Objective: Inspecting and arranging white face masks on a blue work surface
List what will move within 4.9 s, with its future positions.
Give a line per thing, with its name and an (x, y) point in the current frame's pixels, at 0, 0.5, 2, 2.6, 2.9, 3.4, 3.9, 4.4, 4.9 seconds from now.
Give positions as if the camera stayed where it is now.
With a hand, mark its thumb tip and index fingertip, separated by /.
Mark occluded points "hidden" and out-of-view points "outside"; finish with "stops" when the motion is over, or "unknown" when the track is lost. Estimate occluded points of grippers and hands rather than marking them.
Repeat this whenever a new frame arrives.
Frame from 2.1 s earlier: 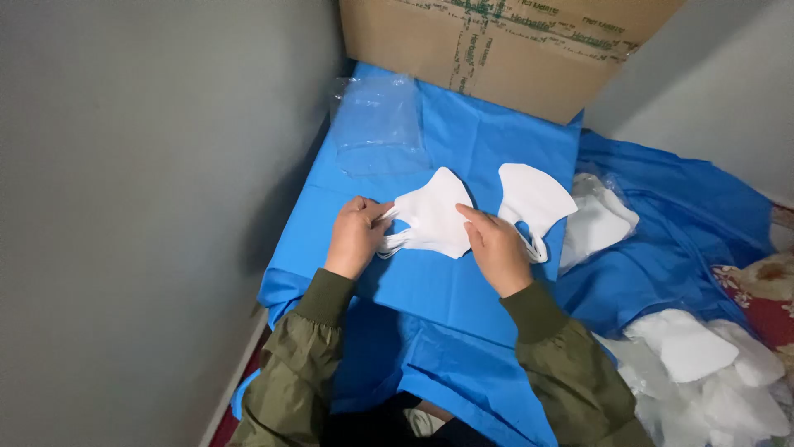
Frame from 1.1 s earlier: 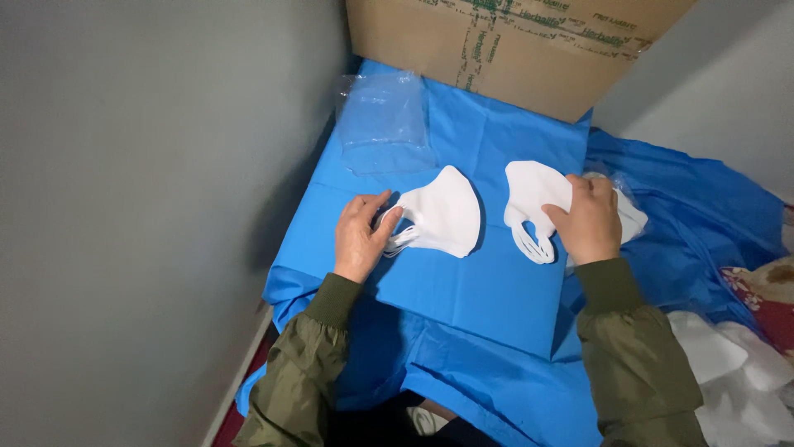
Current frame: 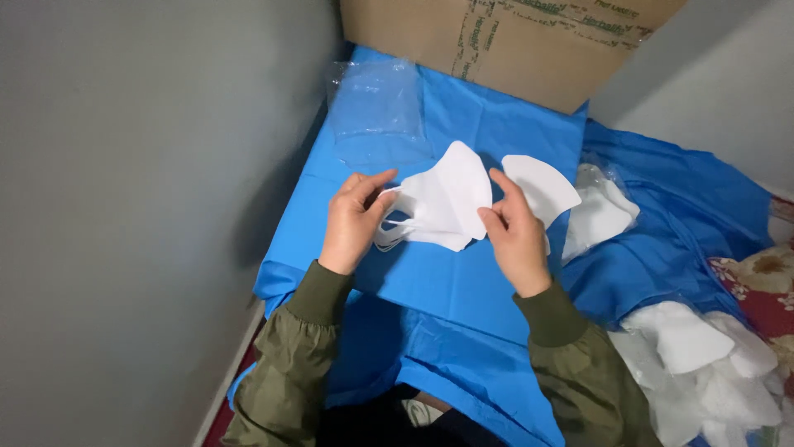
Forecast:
white face mask: (541, 189) (541, 189) (535, 190) (455, 190) (443, 199) (437, 206) stops
left hand: (394, 196)/(394, 174) (393, 212)/(391, 188) (388, 198)/(379, 182) (411, 199)/(408, 166) (393, 204)/(397, 182) (388, 216)/(393, 198) (397, 208)/(384, 184) (388, 200)/(380, 183) (388, 201)/(380, 182)
right hand: (487, 212)/(494, 174) (471, 213)/(466, 185) (553, 188)/(564, 182) (495, 202)/(499, 168) (479, 206)/(482, 178) (471, 213)/(463, 195) (533, 189)/(547, 165) (538, 196)/(562, 170) (547, 193)/(563, 176)

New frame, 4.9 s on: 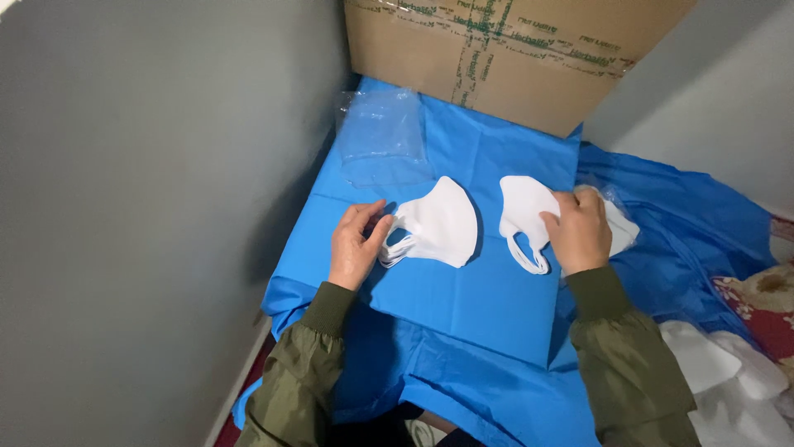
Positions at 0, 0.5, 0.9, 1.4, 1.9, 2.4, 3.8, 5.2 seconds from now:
white face mask: (530, 207) (487, 203) (446, 209) (435, 222) (441, 224) (441, 224) hidden hidden
white face mask: hidden hidden (536, 207) (536, 207) (536, 207) (536, 207) (444, 215) (439, 222)
left hand: (391, 219)/(383, 202) (426, 233)/(407, 179) (396, 217)/(396, 193) (390, 234)/(396, 214) (398, 232)/(388, 203) (388, 217)/(382, 200) (395, 220)/(396, 199) (397, 225)/(388, 202)
right hand: (544, 212)/(558, 196) (525, 214)/(521, 200) (487, 223)/(490, 191) (472, 234)/(461, 214) (494, 219)/(494, 199) (535, 221)/(557, 180) (479, 228)/(481, 201) (534, 221)/(560, 178)

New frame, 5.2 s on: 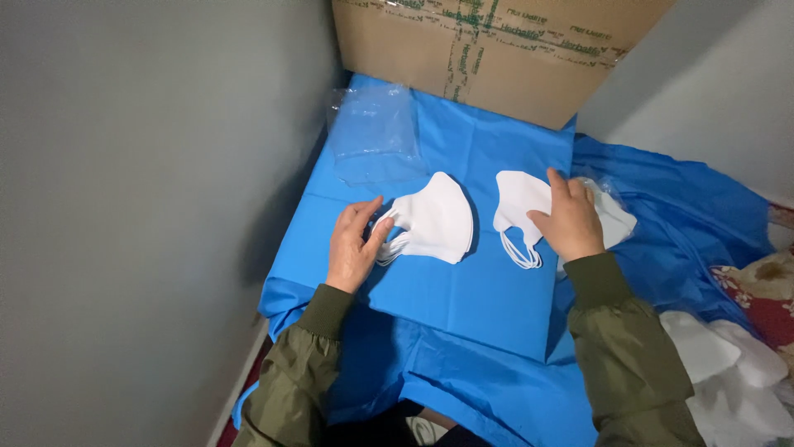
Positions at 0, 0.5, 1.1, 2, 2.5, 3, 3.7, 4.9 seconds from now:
white face mask: (525, 202) (523, 199) (445, 207) (431, 220) (434, 218) (434, 218) hidden hidden
white face mask: hidden hidden (529, 203) (529, 203) (529, 203) (525, 211) (442, 211) (442, 221)
left hand: (392, 222)/(382, 199) (388, 221)/(376, 196) (393, 215)/(392, 189) (383, 232)/(391, 212) (390, 220)/(377, 196) (391, 221)/(379, 197) (394, 205)/(394, 187) (446, 210)/(416, 204)
right hand: (530, 215)/(554, 171) (546, 200)/(549, 192) (483, 216)/(490, 185) (464, 226)/(455, 209) (532, 210)/(548, 176) (540, 206)/(549, 199) (473, 223)/(484, 191) (453, 237)/(477, 209)

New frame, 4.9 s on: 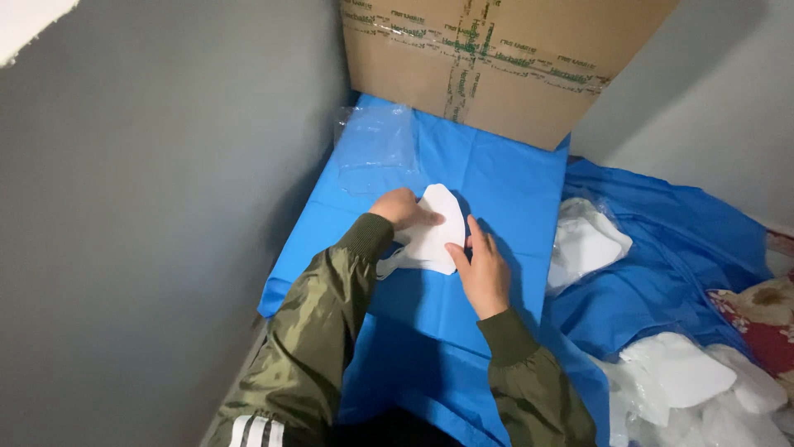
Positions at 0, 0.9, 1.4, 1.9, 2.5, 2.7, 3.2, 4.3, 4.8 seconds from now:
stack of white face masks: (433, 231) (436, 273) (435, 272) (430, 271) (425, 270) (426, 270) (412, 265) (383, 244) (386, 242)
clear plastic bag: (377, 148) (377, 148) (377, 148) (377, 148) (377, 148) (377, 148) (377, 148) (396, 188) (401, 191)
left hand: (441, 221)/(414, 215) (438, 296)/(424, 253) (439, 293)/(425, 262) (438, 285)/(421, 263) (422, 300)/(412, 253) (389, 309)/(387, 266) (386, 242)/(368, 222) (368, 216)/(374, 205) (385, 222)/(347, 196)
right hand: (447, 246)/(471, 220) (440, 287)/(468, 244) (439, 293)/(453, 246) (433, 290)/(454, 243) (438, 288)/(453, 247) (448, 285)/(470, 237) (439, 282)/(457, 237) (418, 256)/(409, 236) (421, 252)/(417, 232)

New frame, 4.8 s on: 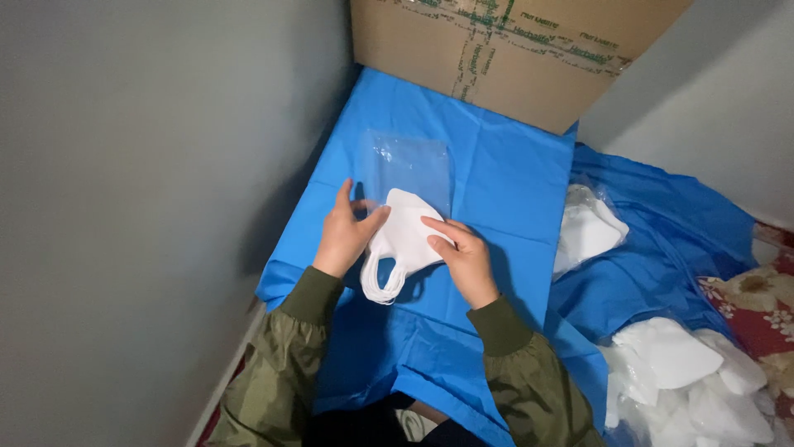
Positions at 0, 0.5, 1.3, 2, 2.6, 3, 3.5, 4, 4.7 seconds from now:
stack of white face masks: (407, 232) (408, 231) (401, 224) (393, 188) (390, 196) (397, 204) (404, 203) (415, 223) (413, 235)
clear plastic bag: (407, 176) (404, 180) (400, 187) (390, 193) (391, 204) (395, 213) (401, 214) (411, 238) (411, 248)
left hand: (391, 208)/(349, 180) (396, 226)/(385, 211) (381, 229)/(387, 221) (384, 258)/(385, 221) (373, 245)/(346, 207) (377, 239)/(366, 198) (395, 243)/(394, 197) (389, 256)/(404, 228) (393, 326)/(390, 266)
right hand: (427, 240)/(424, 219) (416, 265)/(422, 217) (437, 228)/(393, 206) (407, 209)/(370, 179) (405, 235)/(385, 204) (408, 266)/(402, 229) (407, 284)/(399, 254) (421, 290)/(416, 253) (429, 318)/(431, 283)

